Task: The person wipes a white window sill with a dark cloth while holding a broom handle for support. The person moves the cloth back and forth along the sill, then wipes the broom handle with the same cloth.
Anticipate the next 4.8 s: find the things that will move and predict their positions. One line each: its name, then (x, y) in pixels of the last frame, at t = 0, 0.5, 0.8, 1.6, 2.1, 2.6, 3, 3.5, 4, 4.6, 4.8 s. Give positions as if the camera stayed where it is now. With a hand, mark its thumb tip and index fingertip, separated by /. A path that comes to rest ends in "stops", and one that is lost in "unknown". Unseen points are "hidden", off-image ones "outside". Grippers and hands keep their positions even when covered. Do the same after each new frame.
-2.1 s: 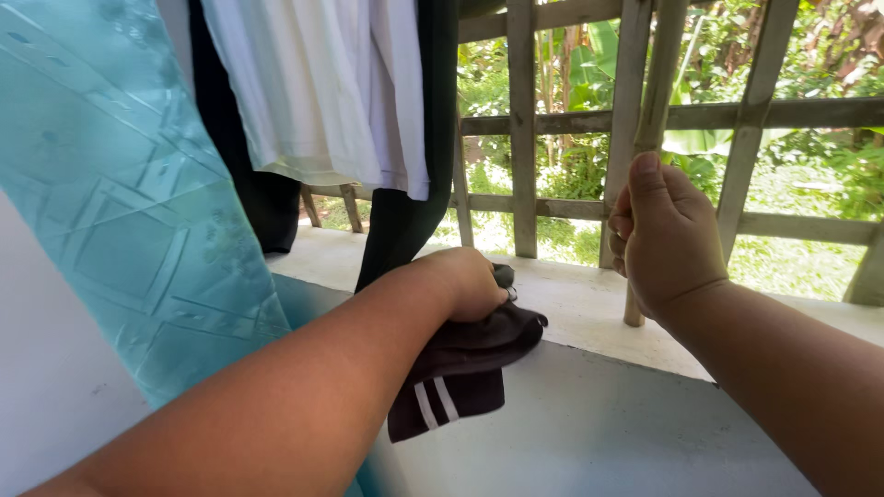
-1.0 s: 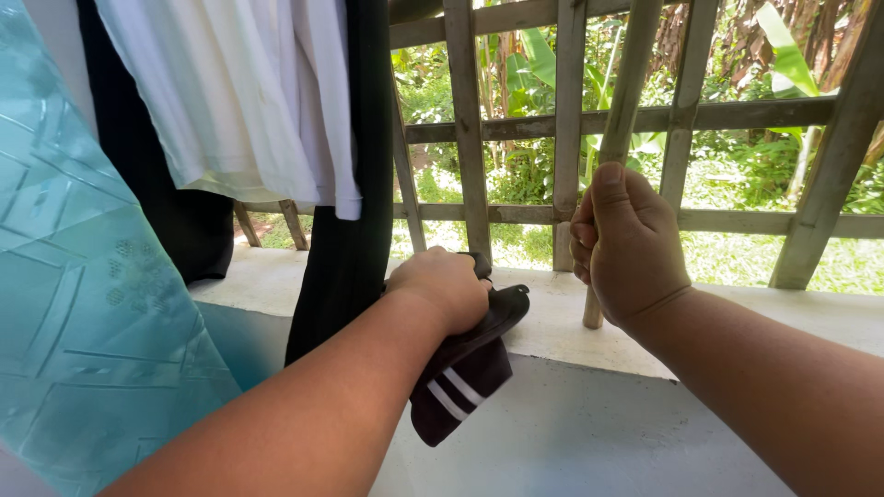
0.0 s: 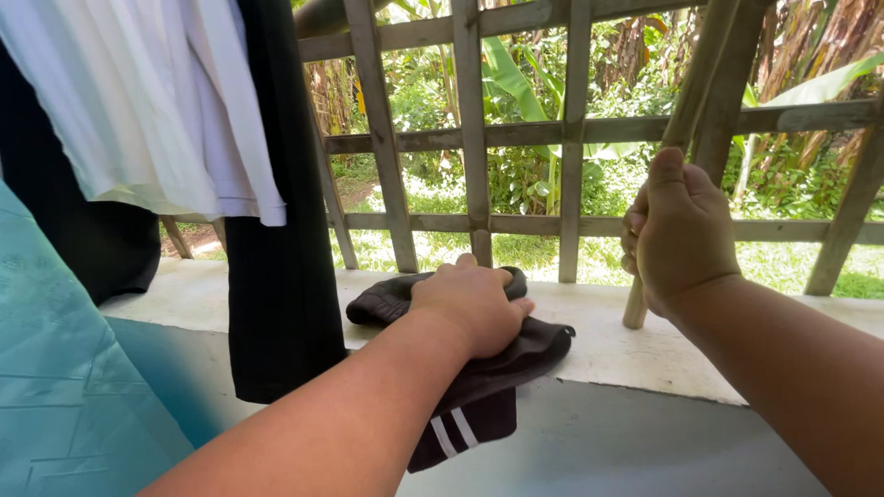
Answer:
dark cloth with white stripes: (483, 376) (543, 395) (505, 370) (452, 389) (385, 336) (437, 341) (452, 366) (522, 355) (428, 412) (464, 428) (486, 397)
wooden broom handle: (682, 121) (648, 129) (646, 131) (639, 135) (632, 138) (633, 140) (656, 137) (649, 139) (674, 131) (667, 127) (665, 128)
left hand: (530, 305)/(507, 285) (611, 337)/(595, 312) (554, 303)/(535, 284) (488, 319)/(467, 305) (391, 266)/(380, 268) (447, 282)/(446, 272) (472, 300)/(470, 294) (542, 293)/(534, 285) (472, 338)/(458, 336) (501, 344)/(476, 337) (519, 290)/(538, 311)
right hand: (668, 146)/(647, 199) (641, 158)/(627, 206) (632, 166)/(619, 200) (622, 166)/(613, 198) (612, 170)/(608, 202) (619, 172)/(613, 205) (636, 164)/(628, 204) (635, 165)/(626, 204) (651, 163)/(642, 206) (647, 161)/(637, 203) (642, 159)/(632, 199)

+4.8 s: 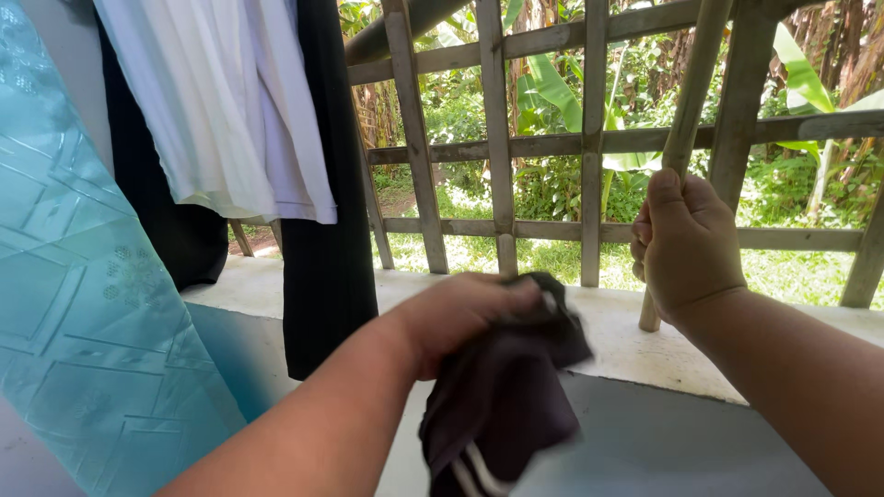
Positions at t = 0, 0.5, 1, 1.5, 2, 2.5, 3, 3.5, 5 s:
dark cloth with white stripes: (503, 384) (525, 363) (462, 389) (468, 317) (525, 379) (518, 368) (456, 343) (450, 344) (404, 344)
wooden broom handle: (681, 141) (725, 145) (705, 148) (686, 145) (700, 151) (687, 147) (674, 148) (648, 149) (490, 159)
left hand: (536, 287)/(555, 309) (569, 276)/(530, 264) (485, 327)/(490, 315) (492, 252)/(472, 225) (551, 328)/(564, 299) (534, 321)/(547, 308) (476, 307)/(483, 293) (447, 301)/(453, 287) (408, 308)/(413, 288)
right hand: (659, 170)/(650, 207) (701, 166)/(689, 200) (682, 171)/(671, 209) (665, 171)/(656, 210) (680, 175)/(670, 213) (665, 177)/(658, 213) (656, 178)/(651, 214) (621, 182)/(612, 210) (475, 189)/(476, 220)

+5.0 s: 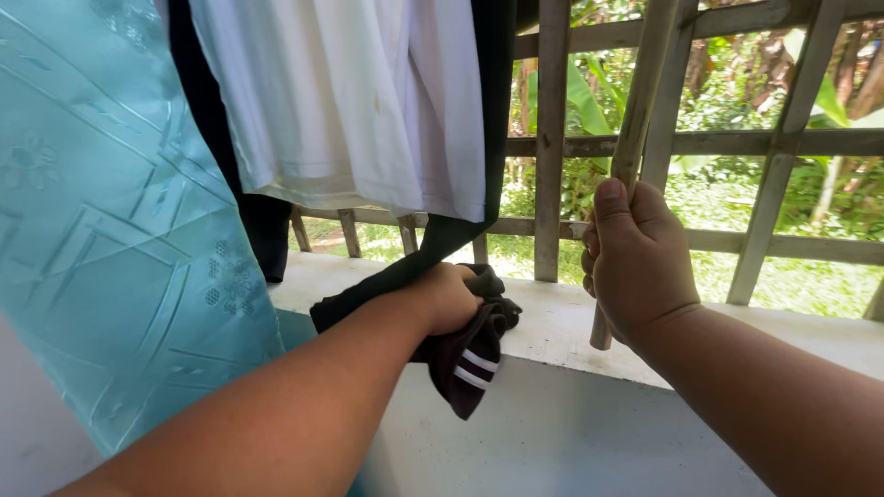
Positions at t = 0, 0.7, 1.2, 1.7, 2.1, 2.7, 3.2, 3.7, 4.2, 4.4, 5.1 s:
dark cloth with white stripes: (470, 342) (506, 368) (396, 418) (375, 496) (391, 392) (361, 428) (329, 291) (392, 346) (322, 310) (371, 339) (328, 306)
wooden broom handle: (628, 149) (671, 165) (643, 153) (638, 176) (531, 147) (466, 141) (484, 155) (490, 162) (493, 168) (498, 166) (504, 167)
left hand: (478, 305)/(477, 283) (515, 321)/(525, 294) (421, 401)/(458, 368) (399, 417)/(413, 344) (422, 338)/(426, 319) (391, 398)/(443, 351) (333, 244)/(326, 219) (421, 318)/(431, 303) (351, 270)/(342, 258) (409, 300)/(409, 277) (338, 282)/(330, 267)
right hand: (607, 182)/(600, 216) (641, 194)/(623, 232) (616, 192)/(609, 234) (614, 207)/(602, 251) (505, 179)/(501, 223) (442, 172)/(438, 200) (454, 190)/(448, 211) (461, 196)/(455, 216) (468, 197)/(463, 221) stops

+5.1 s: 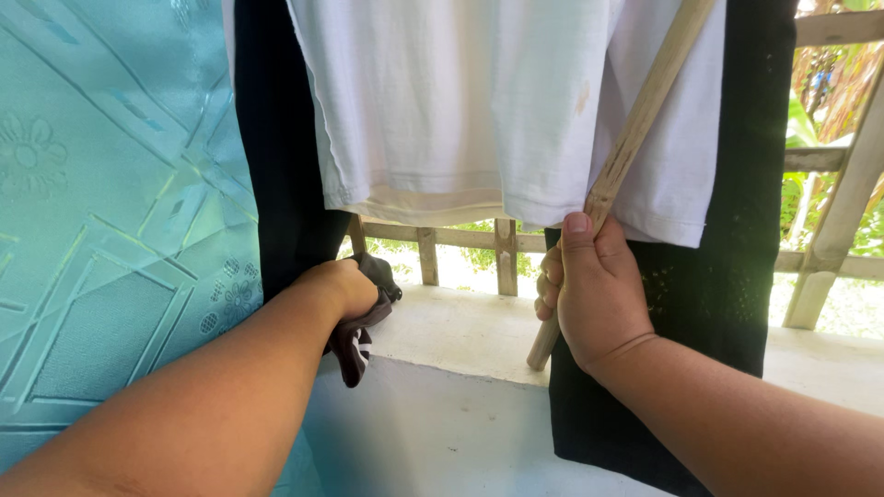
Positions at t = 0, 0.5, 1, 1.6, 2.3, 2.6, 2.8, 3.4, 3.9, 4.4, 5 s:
dark cloth with white stripes: (362, 320) (375, 348) (439, 361) (472, 391) (686, 414) (703, 330) (617, 273) (742, 421) (721, 380) (755, 448) (677, 397)
wooden broom handle: (613, 177) (630, 173) (607, 165) (644, 126) outside outside outside outside outside outside outside
left hand: (376, 295)/(362, 276) (403, 316)/(398, 296) (445, 315)/(452, 293) (522, 382)/(529, 365) (760, 361)/(758, 326) (719, 232)/(678, 222) (602, 202)/(525, 203) (792, 416)/(719, 362) (776, 346)/(748, 314) (768, 420)/(732, 392) (715, 375)/(688, 344)
right hand: (573, 211)/(558, 237) (589, 208)/(574, 233) (564, 199)/(551, 224) (609, 159)/(597, 205) outside outside outside outside outside outside outside

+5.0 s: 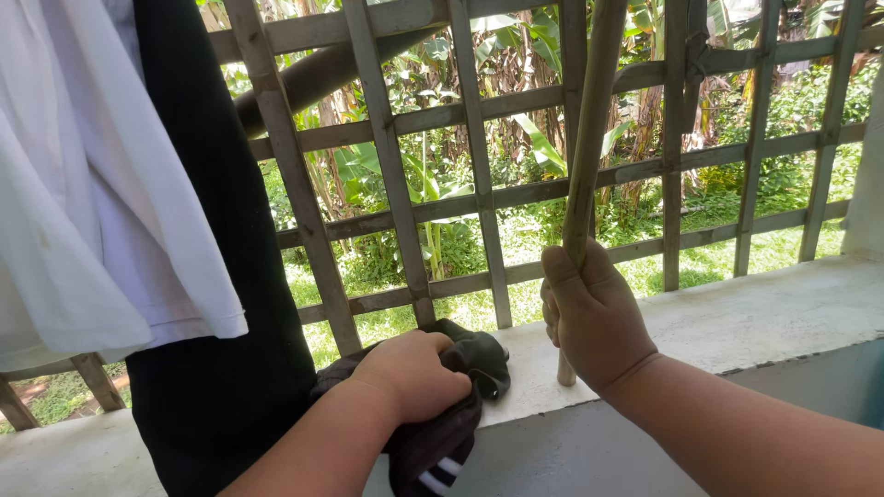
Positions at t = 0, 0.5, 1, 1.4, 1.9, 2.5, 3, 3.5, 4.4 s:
dark cloth with white stripes: (445, 414) (462, 386) (520, 397) (526, 402) (568, 407) (545, 389) (501, 407) (477, 407) (532, 368)
wooden broom handle: (581, 193) (621, 178) (645, 184) (665, 182) (681, 164) (671, 162) (660, 175) (669, 181) (656, 182)
left hand: (459, 384)/(448, 363) (472, 340)/(462, 312) (532, 346)/(528, 329) (543, 350)/(541, 334) (585, 375)/(579, 356) (557, 358)/(545, 339) (521, 367)/(521, 338) (508, 369)/(515, 354) (556, 315)/(550, 297)
right hand: (545, 253)/(545, 270) (593, 228)/(594, 250) (610, 232)/(615, 260) (634, 226)/(633, 257) (650, 218)/(650, 250) (641, 209)/(641, 239) (640, 214)/(639, 239) (649, 207)/(647, 233) (637, 224)/(640, 251)

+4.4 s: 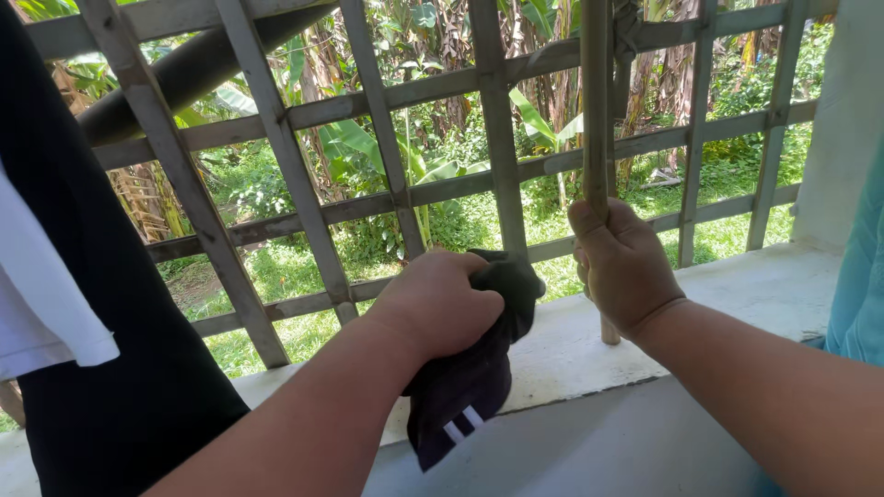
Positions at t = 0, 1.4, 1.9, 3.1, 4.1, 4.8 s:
dark cloth with white stripes: (467, 362) (477, 384) (469, 363) (502, 387) (478, 389) (453, 372)
wooden broom handle: (594, 163) (596, 151) (593, 150) (590, 143) (589, 147) (589, 150)
left hand: (488, 307)/(490, 286) (503, 339)/(488, 316) (511, 318)/(497, 302) (524, 367)/(513, 345) (524, 367)/(515, 347) (491, 345)/(495, 324)

